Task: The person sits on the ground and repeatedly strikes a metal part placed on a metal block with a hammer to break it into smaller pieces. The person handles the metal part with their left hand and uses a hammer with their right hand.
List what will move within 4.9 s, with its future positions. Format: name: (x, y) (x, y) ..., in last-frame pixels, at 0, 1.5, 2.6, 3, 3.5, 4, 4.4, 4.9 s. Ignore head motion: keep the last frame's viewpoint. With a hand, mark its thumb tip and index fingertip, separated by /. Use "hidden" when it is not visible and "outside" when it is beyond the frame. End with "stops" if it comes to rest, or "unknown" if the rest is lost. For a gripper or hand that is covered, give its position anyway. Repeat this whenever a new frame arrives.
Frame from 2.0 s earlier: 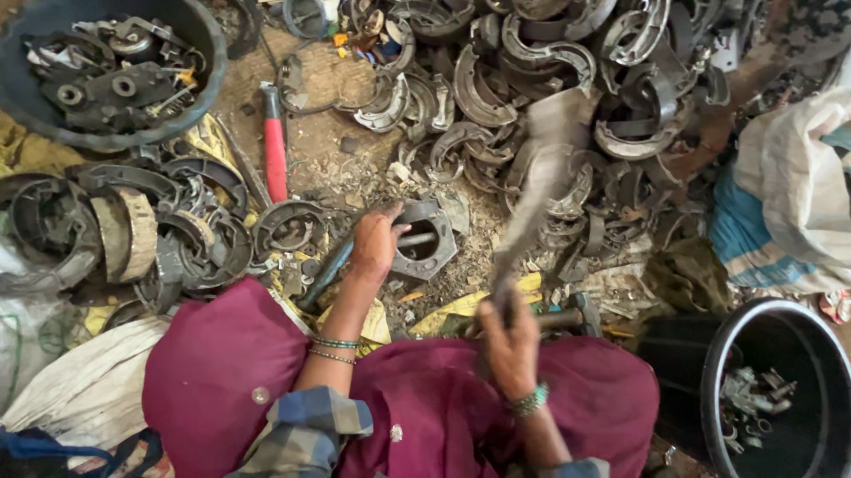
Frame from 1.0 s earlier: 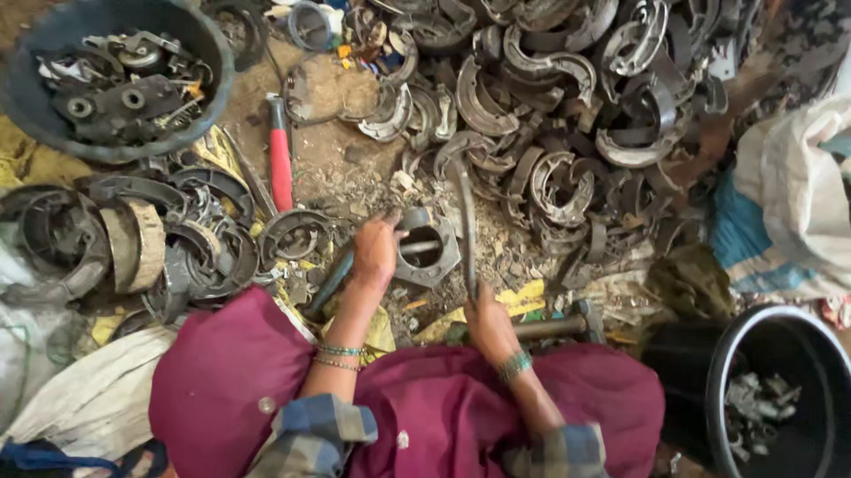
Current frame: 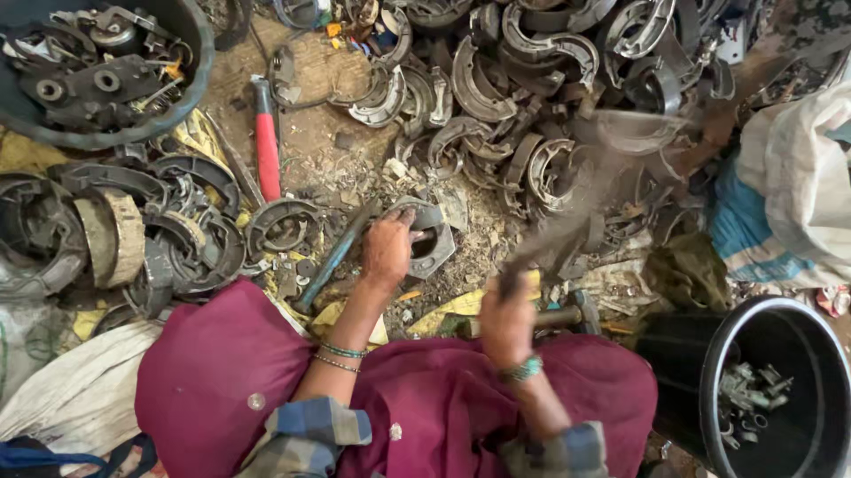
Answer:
long curved metal blade: (572, 219) (471, 250) (444, 237) (700, 343) (709, 339) (646, 221) (475, 224) (460, 233)
small curved metal brake shoe: (418, 218) (425, 244) (422, 250) (424, 246) stops
left hand: (411, 223)/(412, 208) (412, 252)/(407, 256) (409, 256)/(410, 259) (409, 256)/(408, 258) (409, 258)/(411, 261) (410, 257)/(410, 260) (404, 259)/(407, 264) (411, 252)/(415, 256)
right hand: (492, 278)/(509, 260) (482, 307)/(492, 291) (469, 305)/(480, 294) (548, 304)/(556, 297) (556, 301)/(565, 295) (539, 302)/(541, 296) (487, 310)/(479, 291) (465, 301)/(479, 293)

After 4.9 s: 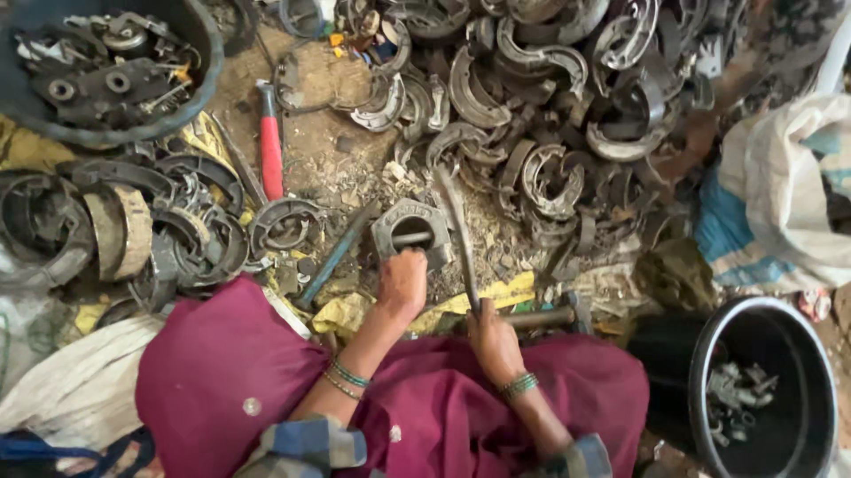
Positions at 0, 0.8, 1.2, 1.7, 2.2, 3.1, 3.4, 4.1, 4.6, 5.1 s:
long curved metal blade: (461, 239) (707, 275) (509, 217) (468, 242) (452, 243) (680, 285) (478, 227) (634, 235) (558, 207) (508, 221)
right hand: (467, 307)/(480, 299) (557, 289)/(565, 283) (492, 301)/(506, 301) (475, 303)/(483, 298) (461, 301)/(472, 297) (530, 305)/(532, 295) (477, 314)/(489, 307) (520, 313)/(529, 306) (517, 311)/(533, 303) (496, 318)/(507, 310)

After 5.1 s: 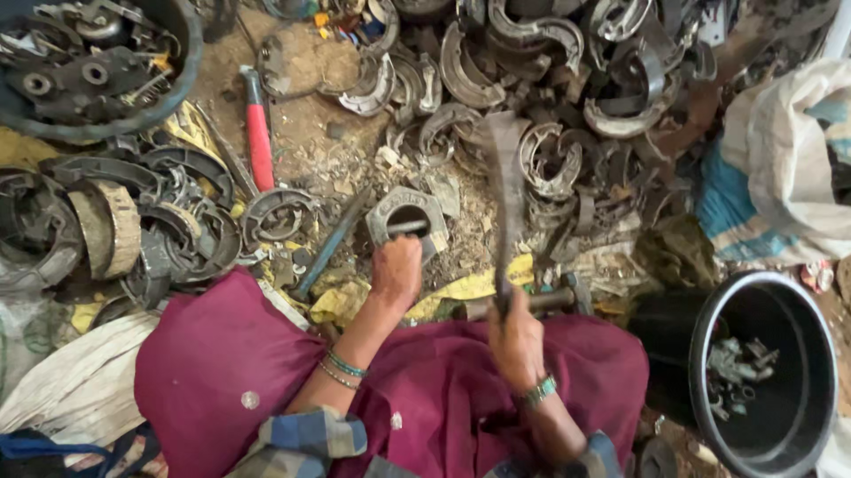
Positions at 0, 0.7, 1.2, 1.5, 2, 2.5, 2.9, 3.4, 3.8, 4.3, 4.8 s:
long curved metal blade: (509, 212) (604, 237) (470, 247) (487, 244) (487, 244) (487, 244) (479, 234) (464, 236) (462, 259) (459, 256) (447, 249)
small curved metal brake shoe: (428, 244) (430, 248) (427, 246) (428, 244) (425, 244) (432, 234) (419, 244) (421, 249) (416, 247) stops
left hand: (412, 256)/(414, 261) (411, 254)/(414, 259) (409, 257)/(408, 250) (413, 256)/(410, 235) (407, 264)/(401, 253) (437, 245)/(431, 230) (415, 247)/(417, 240) (422, 257)/(416, 248) (417, 249)/(412, 243) (417, 249)/(408, 243) (423, 259)/(413, 249)
right hand: (497, 310)/(508, 302) (509, 308)/(527, 298) (469, 307)/(478, 299) (477, 294)/(480, 292) (476, 294)/(478, 294) (475, 295)/(478, 297) (469, 310)/(481, 291) (468, 330)/(482, 306) (465, 331)/(477, 315) (466, 330)/(477, 320) (476, 324)/(480, 312)

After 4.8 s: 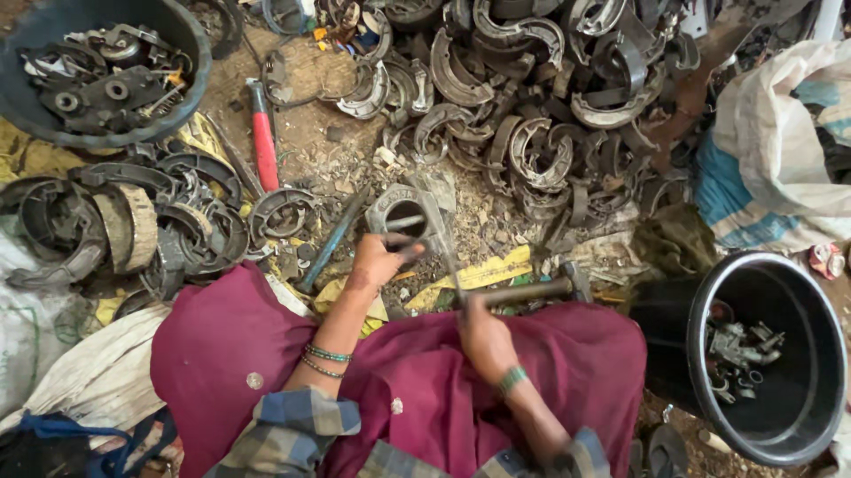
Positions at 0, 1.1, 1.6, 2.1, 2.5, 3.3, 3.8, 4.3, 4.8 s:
long curved metal blade: (443, 242) (446, 237) (451, 246) (450, 244) (462, 237) (457, 246) (445, 247) (435, 245) (445, 237)
small curved metal brake shoe: (408, 243) (408, 239) (407, 237) (420, 227) (426, 230) (419, 245) (411, 248) stops
left hand: (420, 251)/(411, 243) (418, 242)/(412, 240) (385, 209)/(394, 215) (435, 240)/(424, 201) (419, 229)/(423, 222) (425, 247)/(418, 242) (424, 250)/(419, 244) stops
right hand: (475, 314)/(478, 301) (473, 295)/(467, 321) (455, 313)/(462, 300) (453, 311)/(458, 298) (455, 302)/(460, 295) (462, 321)/(473, 297) (453, 319)/(466, 308) (447, 315)/(461, 306) (456, 307)/(465, 301)

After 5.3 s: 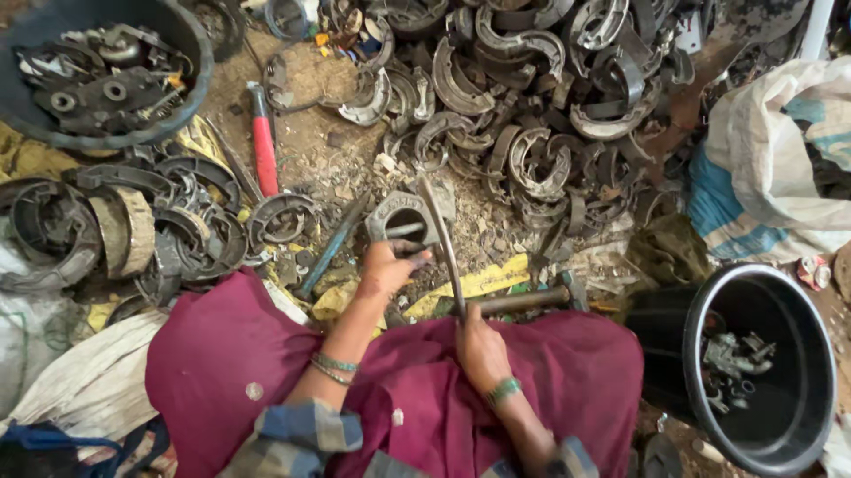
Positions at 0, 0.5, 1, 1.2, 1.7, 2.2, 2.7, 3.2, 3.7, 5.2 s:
long curved metal blade: (445, 246) (444, 242) (445, 241) (496, 198) (521, 218) (474, 221) (498, 238) (452, 252) (456, 245) (531, 266)
right hand: (456, 311)/(466, 303) (458, 314)/(468, 308) (460, 311)/(469, 306) (484, 305)/(496, 293) (498, 311)/(508, 304) (469, 313)/(483, 299) (481, 309)/(493, 298) (454, 314)/(467, 299) (460, 309)/(471, 304) (471, 319)/(482, 308)

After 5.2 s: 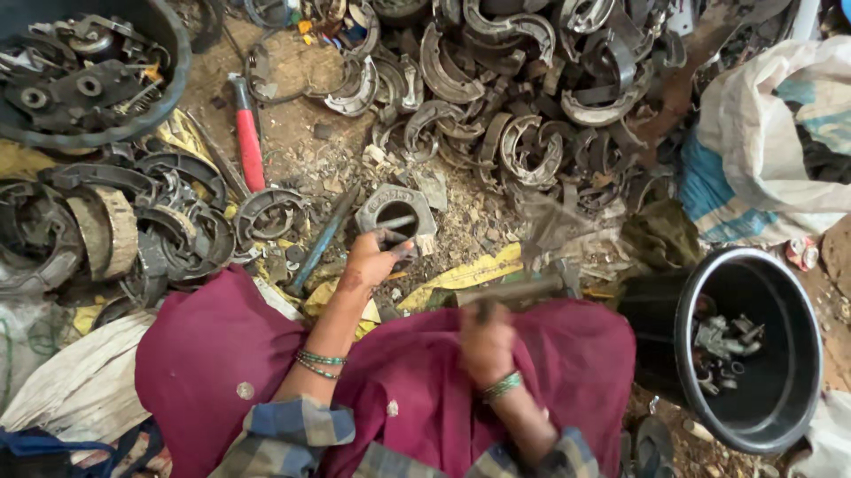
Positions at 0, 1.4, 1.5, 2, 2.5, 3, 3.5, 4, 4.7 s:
long curved metal blade: (525, 259) (646, 258) (684, 378) (679, 335) (674, 330) (634, 240) (584, 223) (564, 208) (637, 348)
right hand: (466, 313)/(477, 301) (515, 303)/(528, 291) (510, 300)/(515, 296) (515, 311)/(522, 304) (514, 311)/(519, 304) (518, 305)/(531, 296) (502, 310)/(508, 302) (500, 304)/(513, 293) (495, 303)/(494, 302)

